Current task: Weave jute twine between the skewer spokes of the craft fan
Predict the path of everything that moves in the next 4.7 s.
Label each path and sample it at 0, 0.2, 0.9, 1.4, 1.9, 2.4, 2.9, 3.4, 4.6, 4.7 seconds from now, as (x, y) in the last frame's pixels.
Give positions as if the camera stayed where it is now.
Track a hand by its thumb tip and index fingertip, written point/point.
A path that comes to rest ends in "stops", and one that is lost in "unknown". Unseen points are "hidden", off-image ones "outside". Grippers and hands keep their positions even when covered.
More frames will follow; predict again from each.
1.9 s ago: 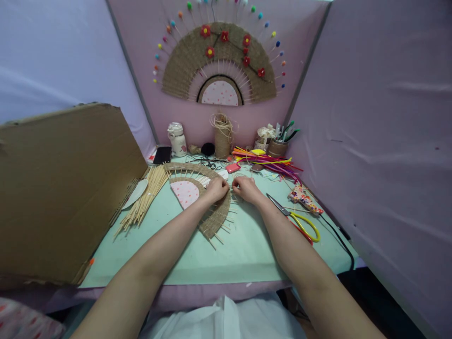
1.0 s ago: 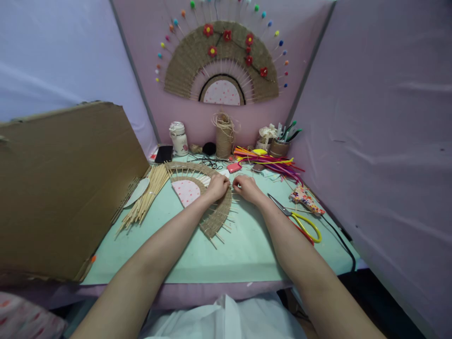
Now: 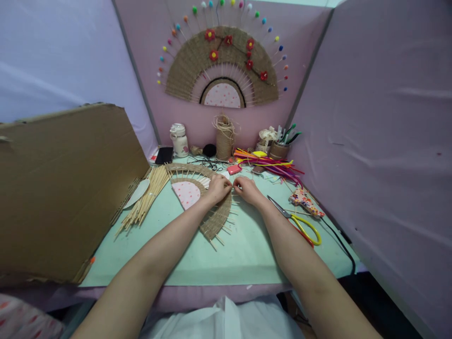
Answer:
left hand: (230, 185)/(231, 186) (231, 186)/(231, 187) (230, 186)/(231, 187) (229, 190)/(230, 187) (231, 176)/(232, 175) (235, 179)/(236, 180) (232, 178)/(232, 180) (232, 181)/(232, 182) (226, 181)/(228, 180) (226, 179)/(227, 179)
right hand: (235, 186)/(234, 187) (235, 186)/(234, 187) (235, 187)/(234, 188) (241, 190)/(240, 192) (240, 179)/(239, 181) (238, 180)/(238, 181) (238, 178)/(236, 179) (237, 180)/(236, 181) (235, 181)/(235, 179) (236, 181)/(235, 177)

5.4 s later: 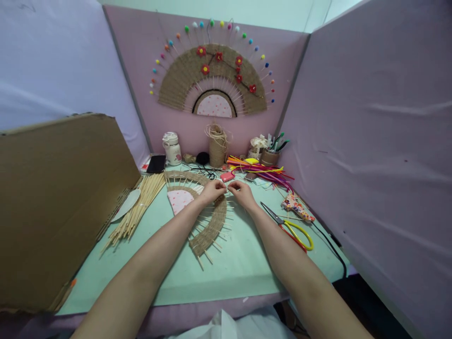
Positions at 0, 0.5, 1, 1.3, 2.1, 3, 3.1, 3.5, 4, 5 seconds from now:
small ball of jute twine: hidden hidden hidden hidden (278, 136) (228, 189) (227, 188) (229, 183) (229, 183) (222, 172)
loose strand of jute twine: (227, 187) (234, 184) (233, 184) (233, 183) (237, 184) (232, 205) (232, 204) (233, 199) (233, 200) (228, 196)
left hand: (226, 190)/(225, 189) (223, 189)/(223, 189) (222, 190)/(221, 190) (221, 190)/(221, 191) (222, 186)/(220, 186) (220, 188)/(223, 185) (219, 189)/(222, 188) (221, 194)/(221, 195) (224, 182)/(224, 183) (216, 170)/(216, 172)
right hand: (228, 187)/(228, 188) (247, 151)/(247, 150) unknown

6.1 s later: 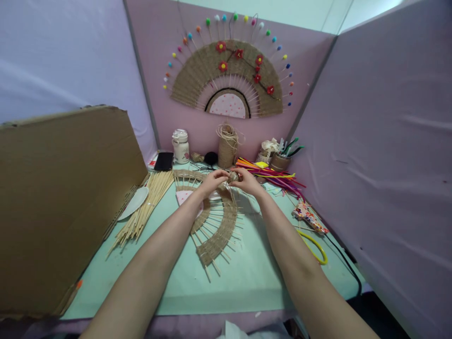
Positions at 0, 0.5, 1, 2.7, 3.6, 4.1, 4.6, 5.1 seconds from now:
small ball of jute twine: (233, 176) (230, 176) (224, 178) (214, 154) (240, 171) (252, 116) (232, 77) (264, 86)
loose strand of jute twine: (239, 196) (233, 194) (236, 199) (225, 178) (249, 194) (243, 149) (262, 131) (243, 164)
left hand: (228, 179)/(229, 177) (225, 178)/(224, 184) (230, 186)/(226, 182) (217, 150)/(213, 157) (239, 163)/(243, 168) (253, 99)/(254, 111) (230, 61)/(233, 73) (266, 73)/(264, 86)
right hand: (230, 184)/(229, 171) (227, 182)/(231, 173) (229, 185)/(230, 175) (231, 185)/(225, 183) (264, 193)/(261, 192) (243, 162)/(243, 147) (269, 132)/(265, 132) (240, 182)/(241, 183)

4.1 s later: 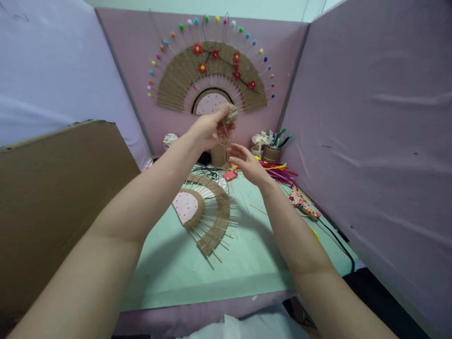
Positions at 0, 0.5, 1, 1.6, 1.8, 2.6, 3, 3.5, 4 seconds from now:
small ball of jute twine: (230, 114) (203, 80) (233, 85) outside outside outside (125, 54) (240, 131) hidden
loose strand of jute twine: (227, 146) (245, 126) (234, 160) (243, 180) (215, 112) (221, 114) (228, 117) (263, 174) (261, 183)
left hand: (226, 98)/(231, 109) (198, 65)/(204, 76) (232, 73)/(232, 85) outside/(216, 10) outside outside (113, 27)/(130, 48) (235, 120)/(241, 129) (233, 134)/(237, 143)
right hand: (228, 159)/(228, 145) (252, 126)/(249, 127) (233, 178)/(234, 179) (250, 178)/(245, 170) (212, 158)/(210, 142) (285, 93)/(278, 103) (319, 60)/(302, 74) (316, 105)/(301, 115) (299, 120)/(287, 128)

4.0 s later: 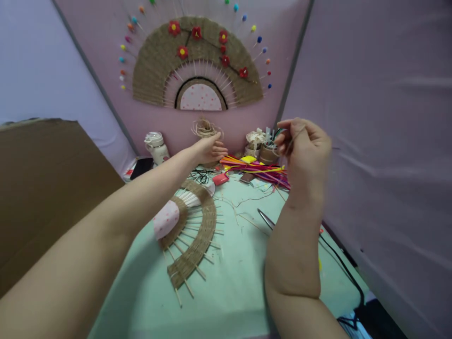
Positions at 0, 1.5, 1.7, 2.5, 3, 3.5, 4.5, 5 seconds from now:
woven jute craft fan with bare skewer spokes: (184, 218) (171, 203) (166, 201) (162, 200) (163, 198) (157, 195) (165, 195) (157, 192)
loose strand of jute twine: (246, 200) (229, 202) (228, 207) (222, 206) (223, 208) (221, 209) (212, 195) (204, 204)
left hand: (219, 132)/(225, 144) (148, 212)/(153, 198) (141, 211)/(145, 196) (136, 210)/(141, 196) (136, 209)/(139, 194) (131, 207)/(134, 192) (139, 207)/(139, 192) (131, 205)/(135, 192)
right hand: (296, 116)/(280, 126) (207, 162)/(206, 164) (203, 164)/(199, 168) (200, 161)/(200, 170) (196, 173)/(198, 180) (203, 178)/(197, 181) (216, 197)/(214, 199) (209, 207)/(205, 202)

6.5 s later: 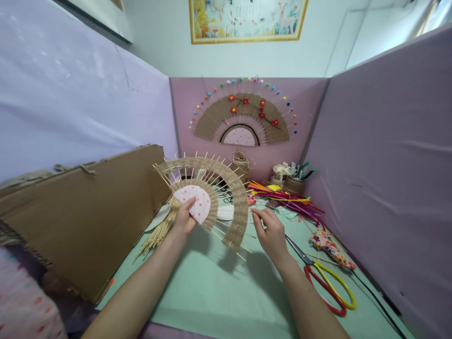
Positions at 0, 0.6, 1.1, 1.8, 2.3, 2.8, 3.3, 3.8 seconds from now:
woven jute craft fan with bare skewer spokes: (210, 193) (212, 194) (212, 194) (207, 195) (210, 195) (223, 191) (220, 193) (217, 193)
loose strand of jute twine: (251, 211) (255, 207) (261, 216) (253, 220) (260, 223) (272, 234) (268, 236) (268, 236)
left hand: (197, 198)/(197, 190) (200, 201)/(201, 193) (200, 202)/(201, 194) (197, 201)/(197, 194) (200, 200)/(200, 194) (212, 198)/(213, 191) (211, 200)/(211, 194) (210, 200)/(210, 194)
right hand: (255, 215)/(250, 211) (259, 212)/(256, 206) (268, 207)/(259, 211) (255, 214)/(252, 222) (263, 225)/(261, 218) (278, 224)/(276, 222) (269, 231)/(264, 229) (271, 230)/(267, 231)

